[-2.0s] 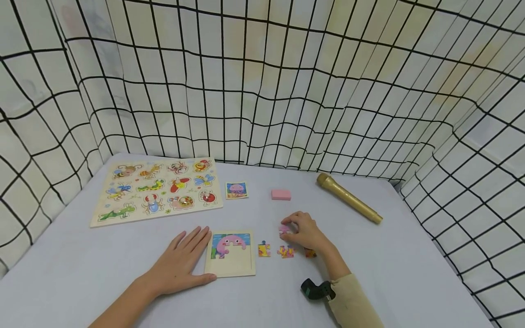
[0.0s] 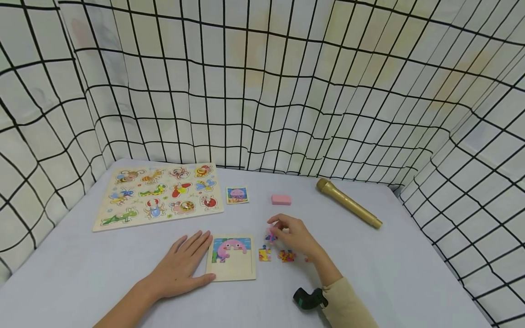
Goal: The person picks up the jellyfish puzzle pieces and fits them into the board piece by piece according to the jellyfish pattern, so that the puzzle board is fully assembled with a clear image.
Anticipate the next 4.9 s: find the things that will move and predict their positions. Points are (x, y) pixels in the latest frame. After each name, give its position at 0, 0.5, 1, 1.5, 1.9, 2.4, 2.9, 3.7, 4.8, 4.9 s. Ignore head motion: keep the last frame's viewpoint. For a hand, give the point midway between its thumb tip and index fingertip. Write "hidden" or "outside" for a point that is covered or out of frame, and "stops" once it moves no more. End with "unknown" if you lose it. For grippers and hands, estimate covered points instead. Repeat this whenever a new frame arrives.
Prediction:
pink jellyfish puzzle piece: (272, 235) (257, 237) (244, 243) (233, 250) (232, 253) stops
right hand: (259, 226) (245, 227) (233, 233) (223, 243) (222, 245) (222, 247) (222, 248) (237, 239) (278, 226) (281, 226)

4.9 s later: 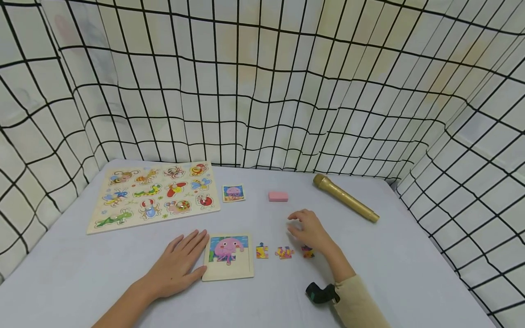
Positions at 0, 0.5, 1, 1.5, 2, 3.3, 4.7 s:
pink and blue puzzle piece: hidden (303, 233) (302, 233) (302, 233) (302, 234) (266, 237) (242, 253)
right hand: (278, 224) (285, 231) (290, 234) (290, 234) (290, 232) (256, 230) (229, 248)

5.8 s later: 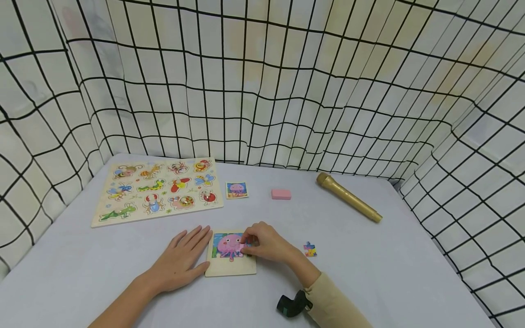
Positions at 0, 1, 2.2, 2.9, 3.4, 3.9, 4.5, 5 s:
right hand: (232, 247) (233, 244) (252, 243) (255, 245) (255, 246) (256, 247) (257, 240) (251, 237)

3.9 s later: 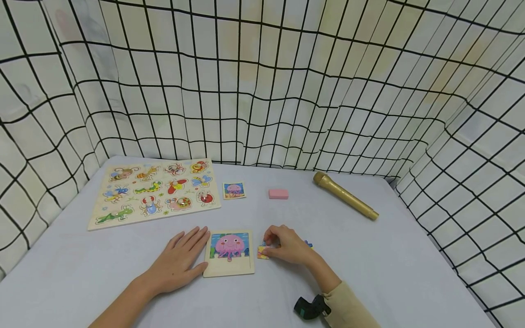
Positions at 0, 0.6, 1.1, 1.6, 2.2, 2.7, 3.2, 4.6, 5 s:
yellow corner puzzle piece: (263, 251) (264, 248) (258, 247) (240, 253) (219, 262) (215, 265) stops
right hand: (254, 246) (255, 240) (248, 237) (231, 244) (210, 251) (207, 253) (206, 253) (206, 260) (206, 260)

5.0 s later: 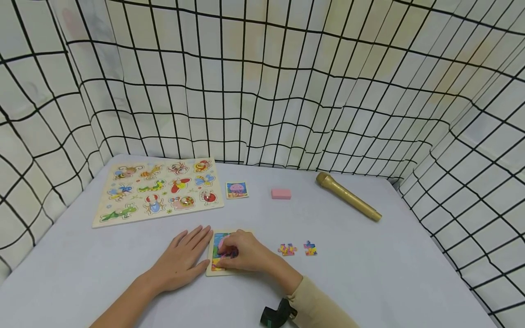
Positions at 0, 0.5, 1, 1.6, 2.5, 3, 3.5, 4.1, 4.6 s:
right hand: (209, 259) (209, 258) (210, 258) (210, 259) (209, 263) (209, 261) (209, 261) (225, 250) (248, 246)

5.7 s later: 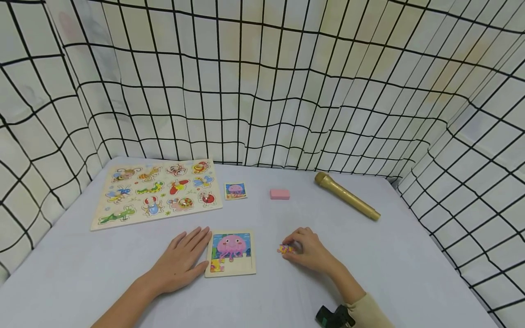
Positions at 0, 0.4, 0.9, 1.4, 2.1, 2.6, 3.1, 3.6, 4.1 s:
orange and pink puzzle piece: (285, 250) (286, 249) (283, 248) (283, 249) (277, 249) (259, 252) (243, 255) (229, 260) (227, 263)
right hand: (273, 250) (274, 250) (275, 244) (274, 245) (266, 245) (247, 245) (231, 248) (220, 253) (217, 257)

